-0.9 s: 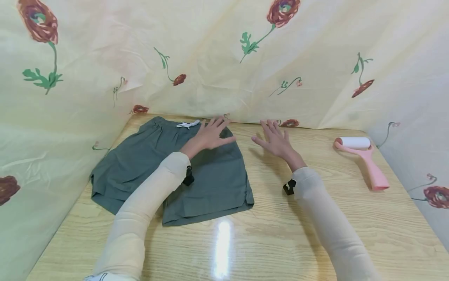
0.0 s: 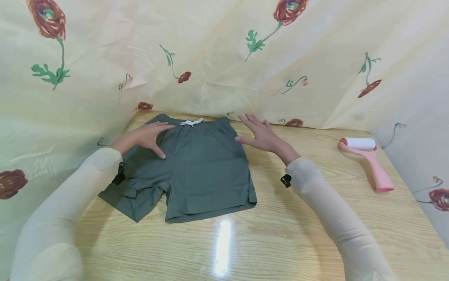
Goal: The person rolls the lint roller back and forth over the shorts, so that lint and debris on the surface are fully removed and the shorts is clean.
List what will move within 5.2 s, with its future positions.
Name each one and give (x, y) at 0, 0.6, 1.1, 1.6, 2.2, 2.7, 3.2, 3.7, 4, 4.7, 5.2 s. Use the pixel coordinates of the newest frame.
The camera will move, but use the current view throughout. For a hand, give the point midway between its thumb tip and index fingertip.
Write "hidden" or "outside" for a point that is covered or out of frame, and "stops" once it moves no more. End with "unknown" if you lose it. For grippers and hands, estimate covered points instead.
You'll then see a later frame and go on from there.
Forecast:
gray-green shorts: (182, 164) (182, 164) (185, 165) (201, 166) (223, 167) (235, 169) (244, 170) stops
left hand: (178, 140) (164, 146) (166, 148) (182, 151) (202, 150) unknown
right hand: (245, 127) (234, 151) (240, 157) (258, 160) unknown

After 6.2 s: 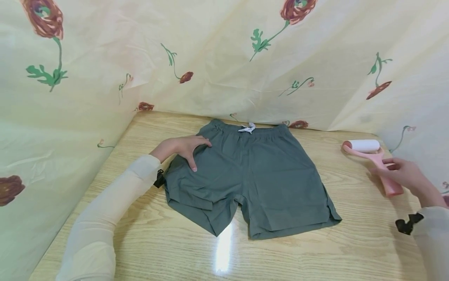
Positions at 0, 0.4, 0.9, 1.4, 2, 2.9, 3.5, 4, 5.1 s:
pink lint roller: (375, 158) (368, 153) (343, 139) (298, 132) (254, 135) (233, 145) (234, 146) (235, 146) (254, 148)
right hand: (387, 166) (380, 160) (353, 145) (312, 136) (269, 137) (248, 145) (248, 146) (248, 146) (267, 148)

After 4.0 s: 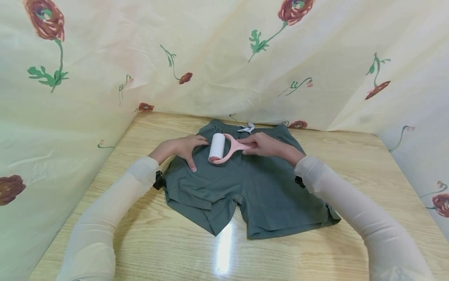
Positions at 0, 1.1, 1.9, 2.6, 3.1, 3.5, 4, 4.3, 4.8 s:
pink lint roller: (234, 146) (252, 148) (269, 150) (289, 152) (301, 153) (307, 154) (312, 155) (320, 156) (324, 154)
right hand: (247, 146) (266, 148) (283, 149) (303, 152) (315, 153) (321, 154) (326, 155) (335, 156) (341, 155)

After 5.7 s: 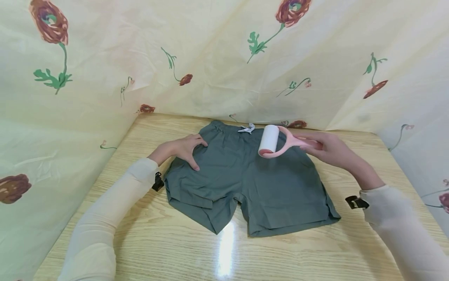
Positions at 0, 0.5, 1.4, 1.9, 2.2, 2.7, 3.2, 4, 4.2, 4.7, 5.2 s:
pink lint roller: (289, 141) (256, 148) (227, 162) (225, 162) (226, 162) (235, 165) (250, 166) (268, 166) (272, 166) (282, 166) (297, 165)
right hand: (304, 143) (271, 148) (241, 160) (239, 160) (240, 162) (250, 164) (265, 165) (283, 165) (287, 165) (297, 166) (313, 164)

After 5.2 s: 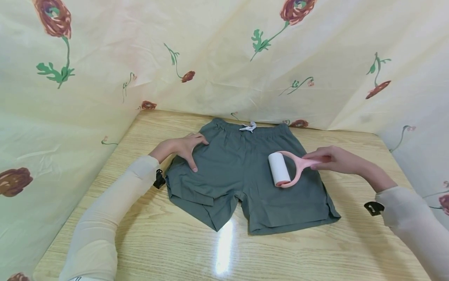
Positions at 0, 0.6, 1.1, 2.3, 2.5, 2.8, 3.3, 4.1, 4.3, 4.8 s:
pink lint roller: (298, 165) (321, 164) (328, 163) (291, 140) (279, 136) (263, 134) (243, 140) (238, 145) (238, 145) (242, 147)
right hand: (315, 164) (338, 163) (346, 162) (308, 141) (295, 136) (278, 134) (258, 138) (252, 143) (253, 144) (257, 146)

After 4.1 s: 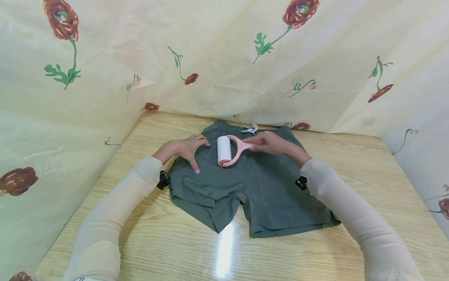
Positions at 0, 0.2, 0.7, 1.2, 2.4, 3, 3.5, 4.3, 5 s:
pink lint roller: (240, 147) (241, 147) (244, 148) (256, 149) (291, 151) (307, 153) (317, 154) (332, 157) (312, 150)
right hand: (254, 145) (255, 146) (259, 147) (272, 149) (306, 150) (323, 152) (334, 154) (351, 157) (329, 150)

